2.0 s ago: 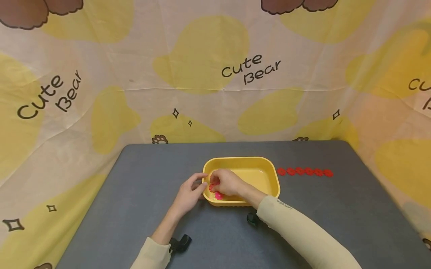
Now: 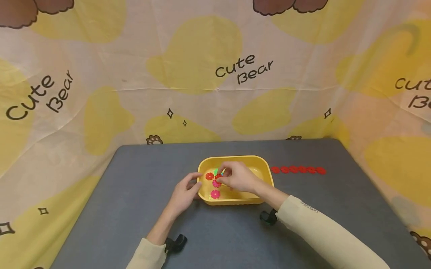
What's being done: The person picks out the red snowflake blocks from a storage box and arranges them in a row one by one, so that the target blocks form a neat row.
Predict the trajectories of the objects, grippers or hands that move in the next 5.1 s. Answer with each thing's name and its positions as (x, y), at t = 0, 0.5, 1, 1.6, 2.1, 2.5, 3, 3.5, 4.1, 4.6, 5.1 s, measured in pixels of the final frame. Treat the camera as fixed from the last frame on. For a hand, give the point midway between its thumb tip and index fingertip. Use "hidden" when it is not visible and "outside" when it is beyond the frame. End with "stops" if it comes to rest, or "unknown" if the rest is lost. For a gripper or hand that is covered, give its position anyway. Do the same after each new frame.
red snowflake block: (218, 178) (232, 173) (250, 167) (277, 162) (301, 158) (317, 157) (327, 164) (330, 171) stops
right hand: (215, 180) (228, 175) (246, 168) (275, 162) (299, 158) (315, 157) (326, 162) (328, 167) (329, 165) (313, 155) (282, 152)

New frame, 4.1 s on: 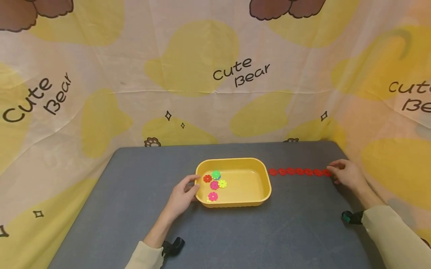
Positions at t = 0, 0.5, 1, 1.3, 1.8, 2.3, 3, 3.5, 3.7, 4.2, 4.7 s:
right hand: (326, 167) (310, 157) (279, 153) (262, 153) (236, 158) (217, 166) (204, 174) (204, 177) (203, 180) (202, 183) (203, 183)

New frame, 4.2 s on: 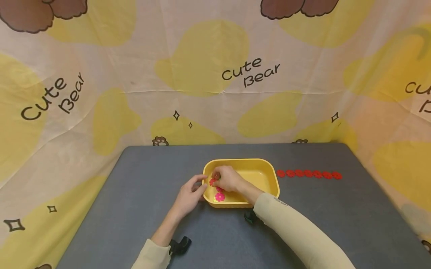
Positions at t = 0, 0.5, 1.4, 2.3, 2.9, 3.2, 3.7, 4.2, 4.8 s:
red snowflake block: (213, 182) (213, 182) (222, 179) (255, 178) (296, 171) (314, 169) (336, 165) (347, 169) (348, 176)
right hand: (210, 183) (210, 183) (219, 180) (252, 179) (293, 172) (313, 168) (335, 165) (345, 168) (346, 174)

